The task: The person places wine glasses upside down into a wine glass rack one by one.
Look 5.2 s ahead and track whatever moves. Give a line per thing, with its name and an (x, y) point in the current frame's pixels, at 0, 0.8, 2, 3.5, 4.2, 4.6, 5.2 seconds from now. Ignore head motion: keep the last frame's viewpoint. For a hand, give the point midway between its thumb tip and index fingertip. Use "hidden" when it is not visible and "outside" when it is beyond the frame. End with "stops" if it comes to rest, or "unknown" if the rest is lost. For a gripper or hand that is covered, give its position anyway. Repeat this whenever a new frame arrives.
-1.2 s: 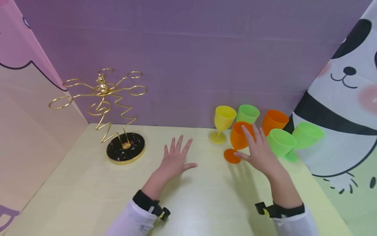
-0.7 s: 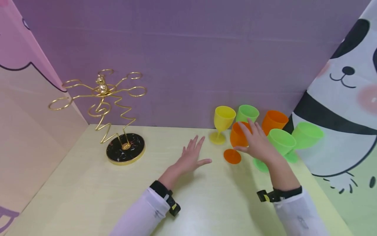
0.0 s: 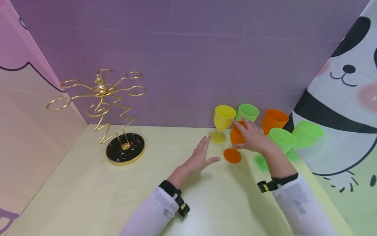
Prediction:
orange plastic wine glass: (237, 137) (237, 138) (237, 137) (239, 133) (236, 125) (231, 124) (226, 129)
right hand: (234, 134) (234, 133) (236, 133) (241, 129) (249, 122) (249, 123) (239, 132)

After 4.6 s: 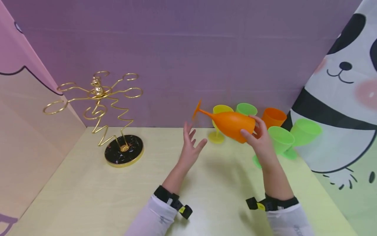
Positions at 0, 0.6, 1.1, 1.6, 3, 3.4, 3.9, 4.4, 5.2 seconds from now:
orange plastic wine glass: (229, 123) (222, 129) (220, 134) (221, 135) (219, 135) (219, 135) (218, 135) (216, 134) (184, 127)
left hand: (197, 129) (203, 127) (209, 123) (216, 127) (219, 131) (219, 132) (218, 131) (214, 130) (185, 124)
right hand: (246, 122) (236, 131) (233, 135) (233, 137) (233, 138) (233, 139) (232, 138) (231, 138) (247, 130)

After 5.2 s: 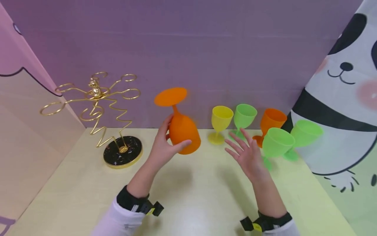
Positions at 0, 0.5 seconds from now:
orange plastic wine glass: (182, 128) (152, 123)
left hand: (183, 126) (152, 121)
right hand: (246, 132) (263, 120)

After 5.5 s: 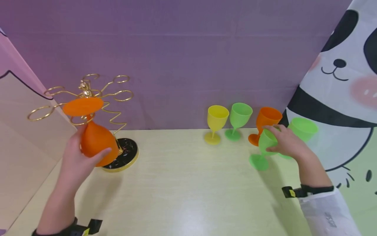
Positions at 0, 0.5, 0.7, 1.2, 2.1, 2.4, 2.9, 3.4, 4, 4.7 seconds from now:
orange plastic wine glass: (97, 139) (99, 143) (99, 143) (101, 145) (102, 147) stops
left hand: (100, 133) (99, 138) (99, 139) (100, 141) (101, 144) (101, 145) (100, 146) (91, 145) (62, 137) (55, 101)

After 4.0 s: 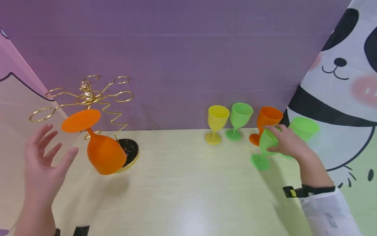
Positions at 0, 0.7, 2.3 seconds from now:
left hand: (64, 137) (57, 103) (91, 84)

